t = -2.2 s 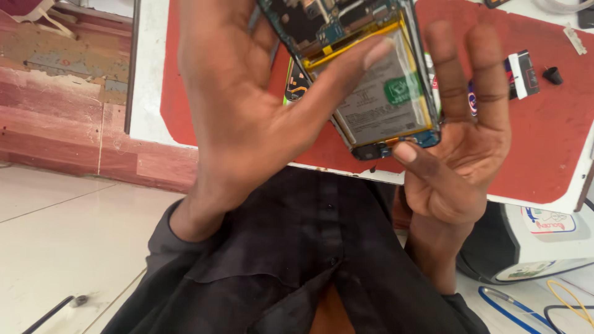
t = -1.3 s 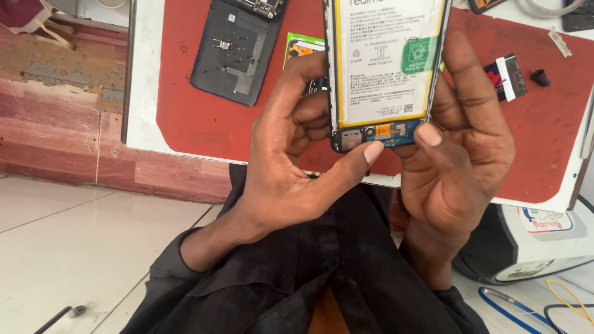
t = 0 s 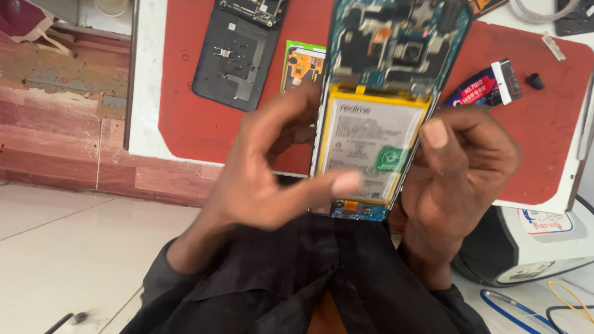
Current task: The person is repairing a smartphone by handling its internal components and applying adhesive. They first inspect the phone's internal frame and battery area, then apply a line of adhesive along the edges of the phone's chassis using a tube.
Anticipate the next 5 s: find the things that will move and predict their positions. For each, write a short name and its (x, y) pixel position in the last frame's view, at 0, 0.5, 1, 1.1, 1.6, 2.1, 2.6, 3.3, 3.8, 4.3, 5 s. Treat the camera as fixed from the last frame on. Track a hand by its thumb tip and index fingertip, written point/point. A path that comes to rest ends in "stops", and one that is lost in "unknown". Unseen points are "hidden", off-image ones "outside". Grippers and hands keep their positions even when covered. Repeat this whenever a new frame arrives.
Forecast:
opened smartphone with exposed battery: (381, 104) (368, 130) (371, 134) (371, 135) (355, 129) (355, 127) (346, 121) (348, 125) (350, 125) (353, 125) (359, 123)
left hand: (350, 175)/(348, 112) (380, 143)/(378, 97) (374, 152)/(369, 101) (375, 152)/(370, 99) (364, 136)/(357, 100) (367, 135)/(358, 99) (361, 124)/(348, 91) (373, 119)/(346, 54) (363, 129)/(387, 94) (377, 116)/(384, 95) (360, 130)/(395, 98)
right hand: (438, 130)/(422, 140) (436, 124)/(435, 107) (439, 118)/(452, 102) (436, 117)/(459, 94) (403, 131)/(433, 65) (402, 130)/(431, 70) (380, 140)/(419, 57) (396, 123)/(399, 90) (392, 126)/(403, 90) (398, 125)/(402, 91) (400, 123)/(407, 90)

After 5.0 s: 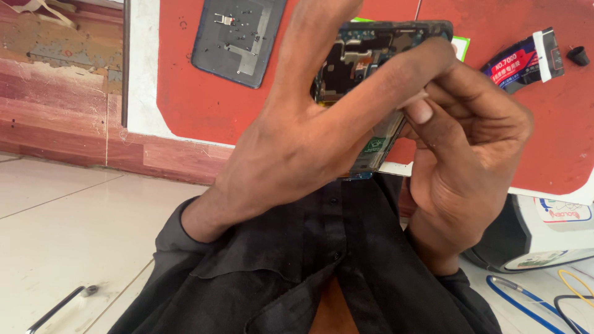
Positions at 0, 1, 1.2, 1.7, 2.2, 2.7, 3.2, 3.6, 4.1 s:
opened smartphone with exposed battery: (371, 104) (368, 102) (367, 100) (370, 101) (391, 102) (390, 102) (387, 103) (390, 108) (373, 114)
left hand: (372, 112)/(415, 73) (374, 102)/(402, 57) (374, 102)/(401, 52) (378, 98)/(403, 39) (380, 111)/(405, 53) (382, 107)/(408, 56) (387, 86)/(406, 49) (389, 85)/(403, 46) (391, 90)/(400, 51)
right hand: (420, 105)/(430, 66) (401, 98)/(422, 53) (399, 100)/(418, 55) (402, 101)/(419, 58) (415, 94)/(423, 63) (419, 96)/(429, 67) (415, 97)/(427, 71) (432, 96)/(429, 76) (424, 104)/(421, 87)

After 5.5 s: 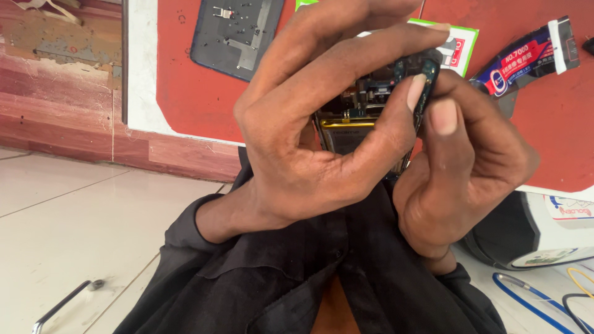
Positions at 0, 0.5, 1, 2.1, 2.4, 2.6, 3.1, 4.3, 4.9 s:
opened smartphone with exposed battery: (371, 116) (378, 122) (377, 121) (374, 122) (374, 122) (375, 122) (375, 124) (377, 134) (371, 134)
left hand: (403, 94)/(407, 55) (409, 98)/(413, 58) (407, 99)/(409, 65) (419, 103)/(428, 64) (417, 105)/(426, 65) (417, 106)/(427, 66) (416, 107)/(425, 68) (413, 110)/(428, 68) (409, 121)/(424, 79)
right hand: (442, 109)/(430, 96) (438, 99)/(429, 105) (437, 100)/(433, 107) (439, 105)/(435, 117) (442, 110)/(437, 117) (444, 110)/(438, 116) (442, 105)/(434, 111) (444, 115)/(443, 122) (433, 113)/(436, 122)

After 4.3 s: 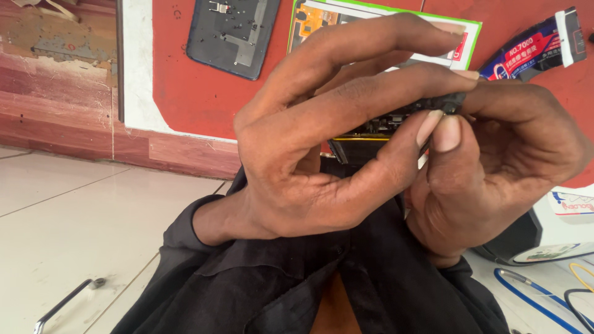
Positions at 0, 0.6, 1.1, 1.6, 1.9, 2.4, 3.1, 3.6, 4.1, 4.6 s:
opened smartphone with exposed battery: (381, 135) (374, 134) (371, 128) (375, 137) (376, 141) (374, 139) (360, 106) (347, 111) (349, 112) (344, 112)
left hand: (420, 110)/(437, 66) (415, 122)/(432, 77) (417, 122)/(418, 79) (422, 120)/(435, 87) (423, 126)/(437, 100) (421, 102)/(432, 81) (385, 64)/(383, 18) (375, 78)/(369, 17) (380, 83)/(370, 21) (376, 79)/(368, 16)
right hand: (452, 114)/(450, 122) (440, 112)/(442, 122) (436, 110)/(440, 115) (444, 111)/(443, 111) (450, 121)/(443, 116) (455, 112)/(444, 109) (391, 114)/(430, 68) (366, 117)/(416, 75) (364, 119)/(415, 84) (357, 125)/(404, 83)

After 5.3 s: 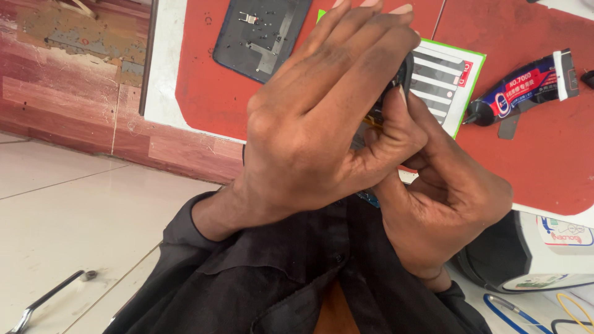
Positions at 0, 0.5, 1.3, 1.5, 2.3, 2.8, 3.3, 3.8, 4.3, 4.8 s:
opened smartphone with exposed battery: (364, 117) (365, 113) (368, 117) (369, 119) (370, 118) (368, 118) (370, 116) (371, 117) (368, 124) (370, 129)
left hand: (389, 83)/(401, 30) (391, 86)/(411, 41) (401, 94)/(413, 57) (401, 95)/(414, 58) (404, 90)/(419, 52) (398, 94)/(417, 54) (400, 90)/(417, 52) (390, 106)/(421, 46) (401, 81)/(420, 52) (410, 85)/(426, 61)
right hand: (370, 136)/(417, 95) (385, 131)/(425, 87) (384, 129)/(421, 84) (387, 130)/(424, 83) (389, 128)/(425, 83) (388, 129)/(424, 84) (391, 131)/(426, 88) (396, 133)/(431, 86) (388, 135)/(425, 88) (392, 140)/(428, 97)

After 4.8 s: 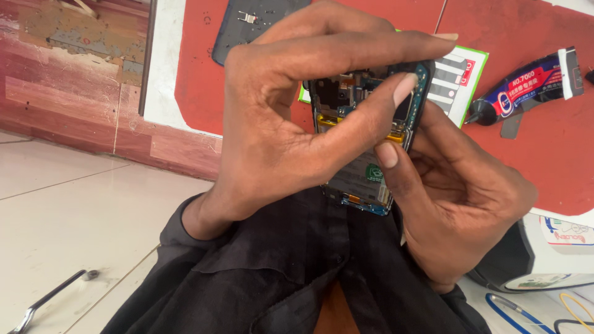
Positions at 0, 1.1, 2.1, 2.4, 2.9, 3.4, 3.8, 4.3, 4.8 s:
opened smartphone with exposed battery: (364, 130) (368, 132) (374, 132) (389, 120) (393, 125) stops
left hand: (403, 86)/(418, 62) (400, 96)/(410, 74) (417, 103)/(416, 68) (415, 93)/(411, 63) (423, 115)/(430, 79) (423, 127)/(428, 79) (425, 126)/(432, 78) (426, 121)/(437, 79) (425, 113)/(427, 88)
right hand: (388, 141)/(424, 97) (389, 145)/(429, 103) (395, 148)/(431, 105) (403, 137)/(448, 103) (403, 138)/(447, 100) (399, 142)/(444, 103) stops

